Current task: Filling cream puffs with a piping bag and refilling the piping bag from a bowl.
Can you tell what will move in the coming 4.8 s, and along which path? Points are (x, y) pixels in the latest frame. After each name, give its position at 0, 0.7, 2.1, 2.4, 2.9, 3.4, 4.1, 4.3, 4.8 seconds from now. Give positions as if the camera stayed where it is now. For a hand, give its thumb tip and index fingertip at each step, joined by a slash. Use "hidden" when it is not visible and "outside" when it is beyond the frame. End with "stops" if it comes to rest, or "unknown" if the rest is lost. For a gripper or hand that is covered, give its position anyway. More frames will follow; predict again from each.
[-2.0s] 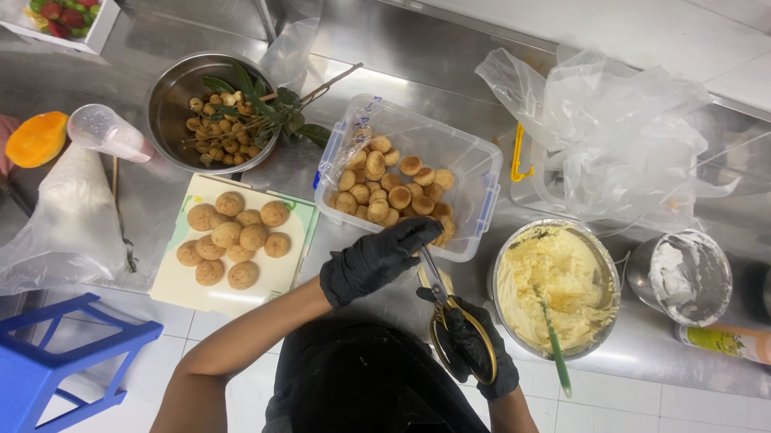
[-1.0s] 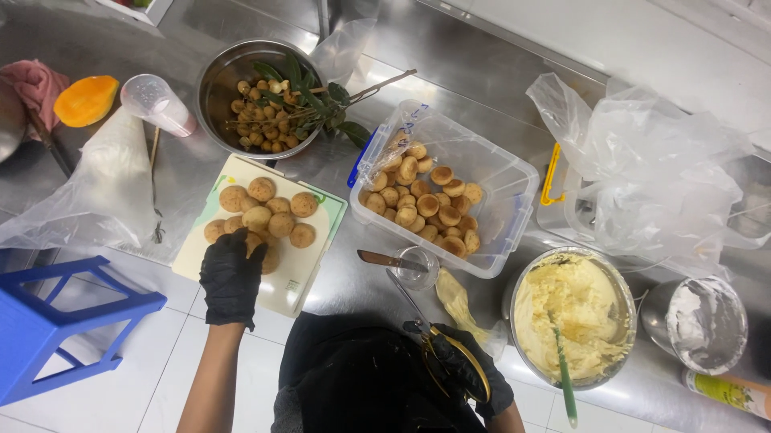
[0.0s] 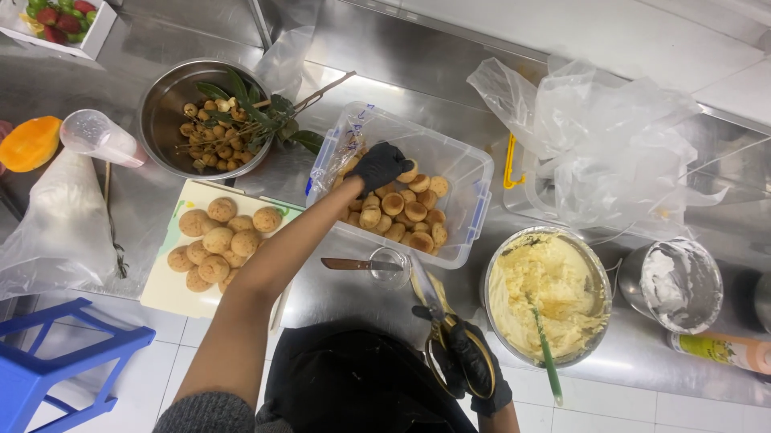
gold-handled scissors: (440, 319) (435, 304) (412, 331) (412, 331) (425, 332) (457, 296) (441, 310) (435, 308) (413, 330)
round golden cream puff: (407, 170) (397, 233) (191, 235) (191, 235) (190, 235) (190, 235) (190, 235) (190, 235) hidden
round golden cream puff: hidden hidden hidden hidden hidden (435, 216) (409, 236) (399, 257) (229, 239)
left hand: (408, 167)/(398, 164) (387, 231)/(397, 232) (180, 223)/(183, 222) (196, 196)/(185, 184) (390, 177)/(401, 167) (417, 224)/(439, 196) (400, 252)/(415, 216) (393, 267)/(406, 235) (232, 247)/(229, 219)
right hand: (460, 325)/(420, 315) (447, 325)/(446, 304) (426, 354)/(421, 331) (425, 353)/(422, 331) (436, 357)/(434, 334) (484, 302)/(434, 286) (459, 317)/(434, 326) (446, 319)/(444, 313) (430, 345)/(423, 331)

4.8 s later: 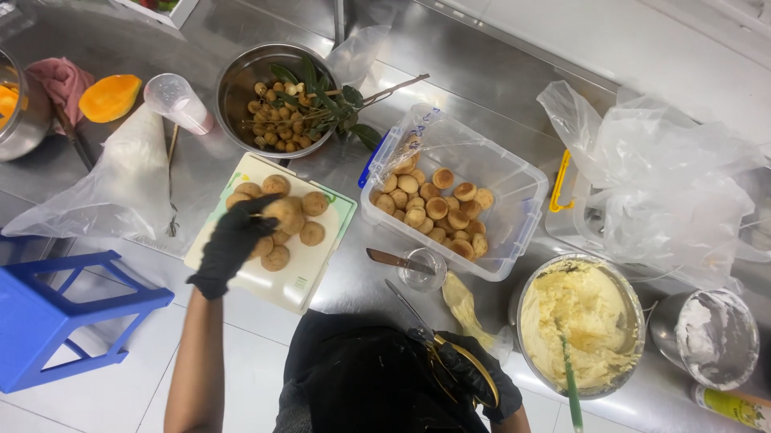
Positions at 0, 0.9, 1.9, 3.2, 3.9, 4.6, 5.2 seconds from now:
gold-handled scissors: (432, 336) (427, 337) (438, 338) (474, 306) (446, 312) (414, 331) (426, 342)
round golden cream puff: (281, 214) (237, 211) stops
round golden cream puff: hidden hidden hidden (488, 216) (432, 242) (303, 250) hidden
left hand: (276, 223)/(278, 197) (220, 226)/(228, 219) (418, 169)/(412, 157) (462, 211)/(482, 203) (426, 258)/(436, 233) (300, 256)/(301, 239) (425, 177)/(446, 164)
right hand: (448, 353)/(441, 339) (439, 353)/(436, 340) (452, 357)/(446, 342) (500, 315)/(472, 317) (458, 324)/(439, 326) (430, 358)/(423, 334) (442, 359)/(432, 346)

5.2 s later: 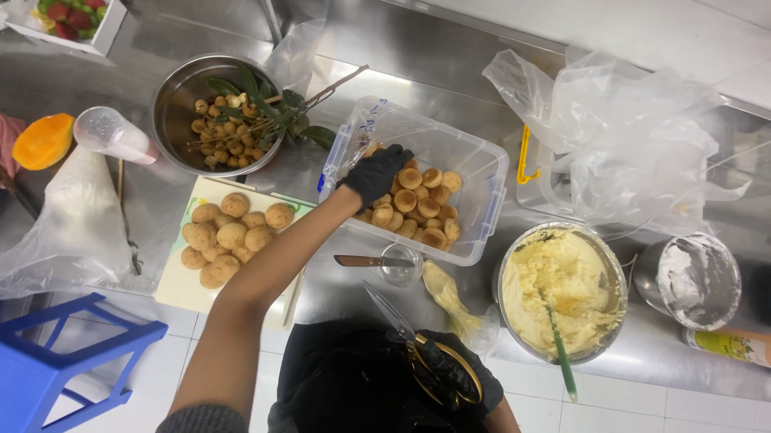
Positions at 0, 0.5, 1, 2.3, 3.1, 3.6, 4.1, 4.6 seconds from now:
gold-handled scissors: (412, 338) (440, 322) (451, 304) (392, 339) (399, 343) (420, 338) (476, 301) (474, 305)
round golden cream puff: hidden (416, 170) (413, 221) (241, 257) (259, 261) stops
round golden cream puff: hidden hidden hidden hidden hidden hidden (452, 198) (438, 220)
left hand: (390, 170)/(409, 154) (411, 186)/(416, 162) (401, 226)/(425, 206) (228, 255)/(232, 250) (389, 179)/(392, 165) (385, 157)/(388, 150) (440, 201)/(461, 183) (428, 229)/(445, 190)
right hand: (429, 352)/(419, 340) (461, 345)/(450, 326) (486, 322)/(455, 310) (412, 360)/(401, 336) (417, 357)/(410, 342) (435, 366)/(428, 337) (505, 305)/(452, 291) (508, 323)/(464, 310)

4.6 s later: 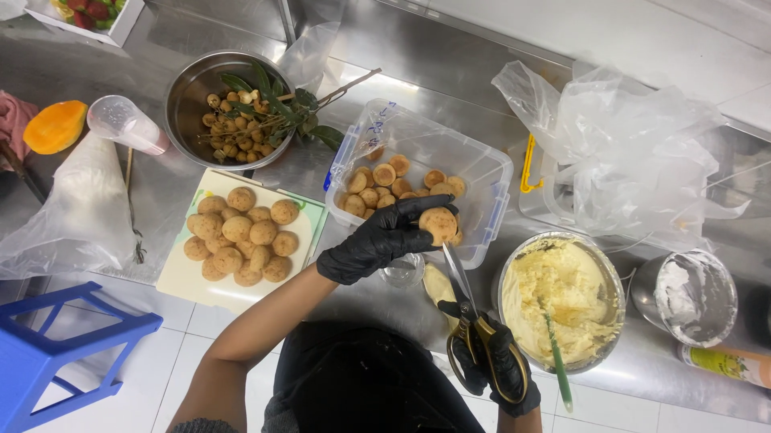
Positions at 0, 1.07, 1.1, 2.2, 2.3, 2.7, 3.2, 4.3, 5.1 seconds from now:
gold-handled scissors: (470, 313) (417, 342) (415, 343) (437, 341) (442, 340) (489, 309) (468, 316) (379, 317) (346, 280)
piping bag of yellow cream: (440, 289) (440, 289) (440, 289) (440, 289) (440, 289) (440, 289) (440, 289) (440, 289) (454, 306)
round golden cream puff: (437, 225) (329, 256) (308, 249) (243, 249) stops
round golden cream puff: hidden hidden hidden hidden hidden (452, 191) (432, 235) (357, 285) (379, 303)
left hand: (427, 234)/(445, 196) (323, 267)/(329, 241) (308, 261)/(311, 235) (398, 171)/(397, 164) (403, 168)/(402, 162) (451, 179)/(475, 185) (442, 210)/(451, 231) (353, 301)/(370, 269) (376, 319)/(393, 291)
right hand: (503, 331)/(460, 317) (435, 350)/(431, 337) (435, 352)/(430, 338) (446, 353)/(440, 341) (452, 352)/(444, 341) (505, 321)/(449, 303) (479, 319)/(436, 316) (388, 331)/(383, 310) (445, 323)/(454, 313)

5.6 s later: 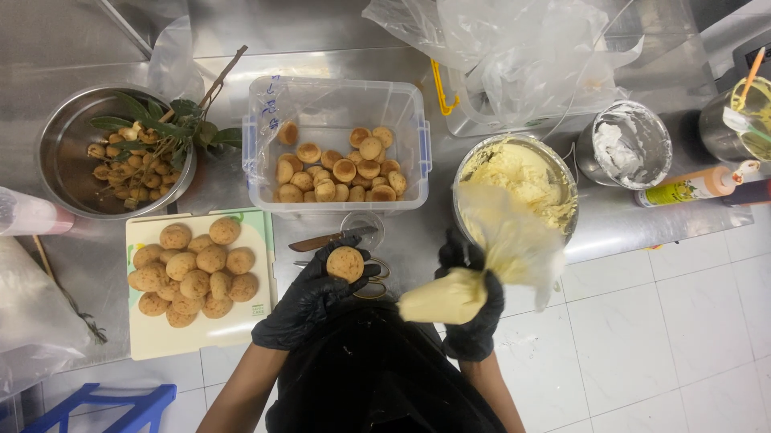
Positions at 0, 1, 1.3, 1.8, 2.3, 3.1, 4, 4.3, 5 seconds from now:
piping bag of yellow cream: (464, 292) (472, 246) (465, 255) (462, 260) (460, 259) (444, 242) (421, 238) stops
round golden cream puff: (345, 265) (368, 271) (370, 273) (375, 273) (374, 274) (374, 270) (361, 267) stops
left hand: (345, 281)/(358, 242) (385, 302)/(369, 245) (390, 294)/(363, 248) (394, 299)/(370, 249) (393, 298)/(368, 250) (394, 299)/(376, 249) (381, 294)/(365, 239) stops
right hand: (495, 273)/(487, 242) (567, 202)/(525, 250) (567, 219)/(512, 265) (560, 228)/(502, 268) (556, 221)/(503, 267) (509, 181)/(486, 229) (477, 184)/(460, 219) (480, 177)/(463, 217) (493, 180)/(470, 216)

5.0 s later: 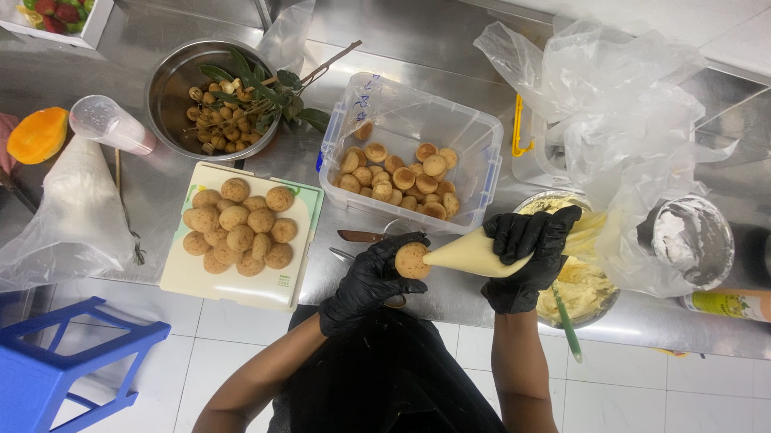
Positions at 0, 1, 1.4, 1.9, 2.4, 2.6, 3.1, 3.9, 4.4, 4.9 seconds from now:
piping bag of yellow cream: (496, 250) (501, 249) (494, 283) (511, 275) (475, 302) (464, 271) (445, 201) (542, 272) (533, 260) (538, 264)
clear plastic tub with blue latches: (411, 153) (411, 153) (432, 178) (502, 164) (685, 21) stops
wooden-handled knife: (371, 237) (371, 237) (371, 237) (371, 237) (371, 237) (416, 213) (336, 133) stops
small clear plastic cup: (402, 229) (402, 229) (402, 229) (402, 229) (402, 229) (465, 223) (366, 135) stops
round golden cream puff: (412, 260) (397, 239) (348, 215) (412, 191) (361, 185) (355, 212) (343, 210) (399, 225) (328, 205) (327, 190)
left hand: (422, 291)/(422, 237) (404, 266)/(404, 212) (350, 226)/(349, 200) (410, 199)/(414, 184) (362, 199)/(366, 173) (353, 224)/(355, 199) (347, 223)/(343, 199) (410, 241)/(404, 210) (339, 216)/(329, 190) (322, 207)/(319, 162)
right hand: (568, 220)/(534, 247) (556, 210)/(538, 238) (509, 237)/(470, 240) (539, 241)/(515, 225) (458, 280)/(449, 294) (452, 261)/(436, 258) (442, 176)/(422, 169) (569, 247)/(554, 263) (560, 231)/(547, 247) (566, 236)/(554, 250)

